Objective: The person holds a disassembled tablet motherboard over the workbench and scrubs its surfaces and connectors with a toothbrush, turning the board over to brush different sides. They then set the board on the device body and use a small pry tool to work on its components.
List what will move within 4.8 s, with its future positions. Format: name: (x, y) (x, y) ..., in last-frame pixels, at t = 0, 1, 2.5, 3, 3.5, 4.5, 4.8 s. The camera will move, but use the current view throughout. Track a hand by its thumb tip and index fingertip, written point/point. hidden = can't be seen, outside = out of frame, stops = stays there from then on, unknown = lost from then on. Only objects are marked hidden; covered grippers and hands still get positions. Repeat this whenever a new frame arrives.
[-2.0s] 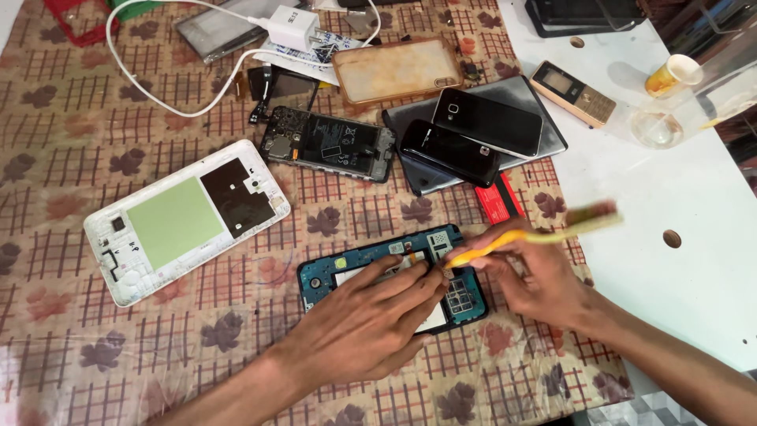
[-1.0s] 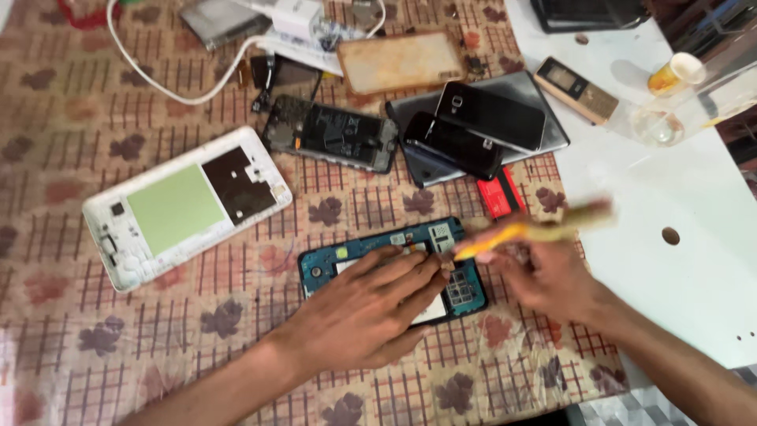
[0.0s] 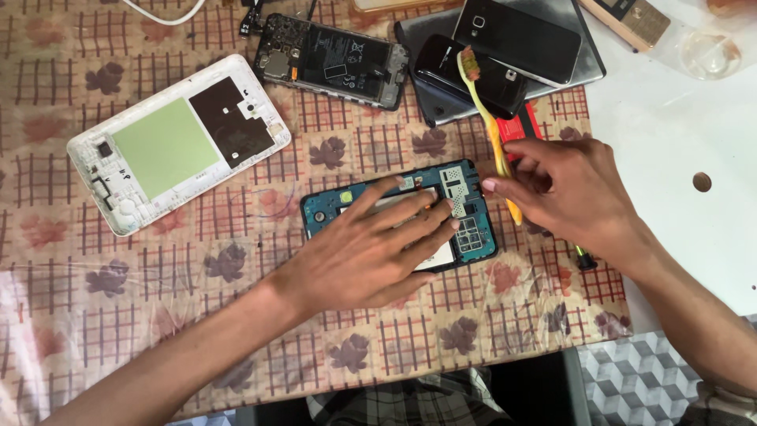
yellow toothbrush: (491, 133) (567, 149) (565, 161) (594, 189) (569, 195) (489, 163) (482, 163)
blue tablet motherboard: (402, 182) (406, 162) (404, 164) (397, 166) (397, 167) (407, 167) (404, 167)
black tablet body with white battery: (400, 221) (391, 206) (398, 201) (393, 205) (392, 207) (399, 212) (397, 215)
left hand: (428, 283)/(445, 223) (383, 269)/(391, 162) (420, 274)/(470, 242) (428, 260)/(442, 219) (432, 264)/(438, 230) (407, 220)/(389, 159) (380, 190)/(373, 167)
right hand: (490, 181)/(502, 159) (474, 176)/(473, 167) (505, 226)/(497, 219) (499, 236)/(494, 231) (494, 254)/(485, 246) (500, 211)/(555, 222) (482, 211)/(492, 188)

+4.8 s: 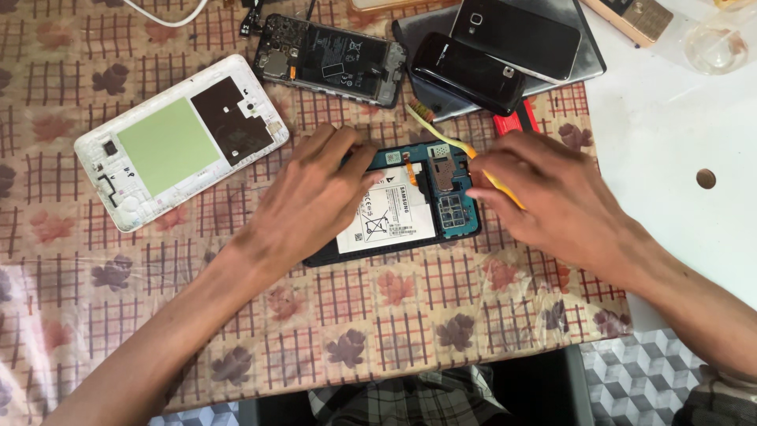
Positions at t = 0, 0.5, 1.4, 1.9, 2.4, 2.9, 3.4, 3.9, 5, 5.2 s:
yellow toothbrush: (467, 150) (461, 152) (451, 148) (452, 147) (453, 147) (456, 142) (460, 136) (452, 142) (454, 163) (440, 212)
blue tablet motherboard: (394, 156) (390, 161) (382, 160) (377, 155) (377, 155) (375, 155) (378, 150) (374, 149) (383, 133) (393, 129)
left hand: (369, 178)/(362, 156) (333, 187)/(335, 154) (293, 241)/(320, 148) (274, 223)/(310, 163) (261, 223)/(289, 179) (283, 245)/(306, 159) (287, 234)/(318, 141) (288, 243)/(284, 149) (310, 222)/(319, 191) (317, 211)/(328, 175)
right hand: (467, 196)/(477, 175) (473, 244)/(456, 209) (483, 242)/(467, 224) (490, 233)/(465, 221) (499, 214)/(467, 220) (479, 238)/(467, 218) (484, 227)/(473, 221) (495, 211)/(471, 214) (481, 207)/(460, 206) (468, 203)/(474, 178)

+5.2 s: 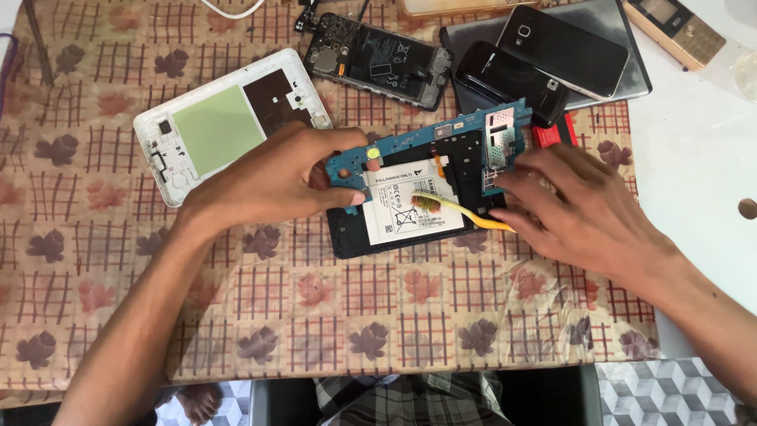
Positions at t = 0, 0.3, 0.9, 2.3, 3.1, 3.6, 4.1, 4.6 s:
yellow toothbrush: (473, 217) (469, 234) (646, 113) (598, 87) (480, 123) (487, 136) (502, 124) (483, 148)
blue tablet motherboard: (438, 131) (435, 121) (489, 119) (423, 170) (398, 168) (402, 169) (398, 171) (373, 152)
left hand: (358, 203)/(371, 170) (356, 196)/(366, 171) (379, 201)/(377, 190) (441, 50)/(516, 83) (401, 44)/(497, 61) (419, 59)/(515, 60) (407, 67)/(497, 31) (369, 34)/outside
right hand: (503, 211)/(511, 187) (491, 249)/(494, 234) (593, 161)/(595, 152) (524, 115)/(597, 65) (519, 148)/(498, 109) (531, 180)/(509, 130) (543, 169)/(523, 117) (526, 184)/(507, 134)

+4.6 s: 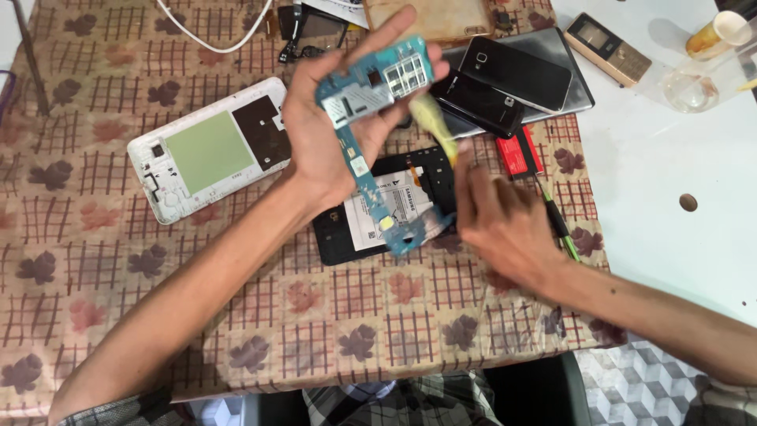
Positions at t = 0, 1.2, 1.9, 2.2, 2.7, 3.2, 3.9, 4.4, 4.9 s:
yellow toothbrush: (451, 150) (455, 131) (457, 139) (456, 137) (453, 140) (441, 169) (440, 162) (456, 161) (426, 170)
blue tablet motherboard: (354, 151) (368, 162) (372, 164) (375, 167) (383, 180) (379, 174) (379, 181) (374, 190) (386, 197)
left hand: (345, 52)/(425, 18) (361, 78)/(439, 65) (369, 80)/(441, 74) (375, 85)/(444, 82) (382, 99)/(448, 95) (380, 95)/(449, 92) (385, 92)/(459, 97) (382, 92)/(465, 103) (383, 97)/(472, 108)
right hand: (491, 180)/(469, 137) (481, 169)/(463, 141) (488, 173)/(468, 151) (486, 170)/(467, 150) (483, 178)/(462, 153) (482, 184)/(451, 152) (476, 199)/(453, 173) (472, 181)/(460, 172) (464, 188)/(440, 183)

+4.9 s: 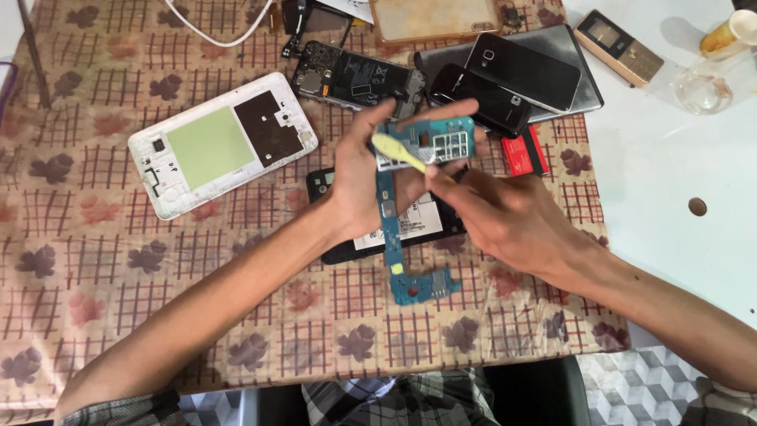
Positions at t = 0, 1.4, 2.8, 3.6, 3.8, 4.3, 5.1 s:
yellow toothbrush: (428, 170) (425, 238) (428, 248) (461, 237) (471, 216) (463, 179) (478, 115)
blue tablet motherboard: (387, 198) (356, 166) (353, 160) (316, 137) (313, 134) (337, 153) (360, 168)
left hand: (385, 95)/(476, 107) (348, 80)/(422, 65) (343, 71)/(417, 53) (301, 34)/(380, 23) (291, 33)/(369, 18) (330, 53)/(415, 39) (366, 66)/(452, 69)
right hand: (467, 189)/(442, 183) (481, 236)/(426, 231) (497, 230)/(436, 248) (507, 222)/(464, 230) (499, 211)/(473, 210) (497, 172)/(463, 173) (505, 123)/(484, 113)

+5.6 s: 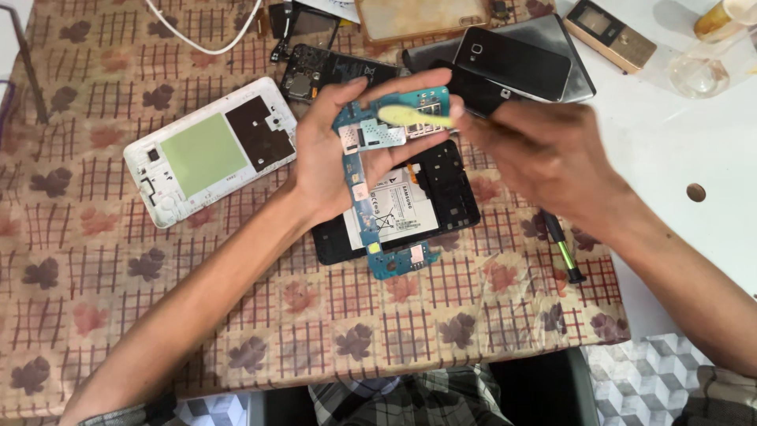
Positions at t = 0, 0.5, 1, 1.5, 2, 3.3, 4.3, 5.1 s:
yellow toothbrush: (451, 122) (541, 98) (515, 216) (543, 158) (492, 147) (474, 124) (489, 109) (484, 117)
blue tablet motherboard: (357, 178) (383, 183) (446, 180) (474, 193) (449, 159) (482, 165) (482, 180) (462, 167)
left hand: (358, 74)/(445, 71) (378, 93)/(417, 128) (477, 74)/(476, 124) (438, 71)/(504, 124) (374, 33)/(470, 32) (397, 36)/(510, 51) (391, 38)/(518, 78) (391, 33)/(466, 99)
right hand: (485, 121)/(462, 113) (498, 137)/(490, 125) (459, 217)/(444, 194) (484, 173)/(468, 148) (495, 149)/(482, 133) (508, 133)/(494, 122) (515, 122)/(515, 117) (506, 149)/(494, 119)

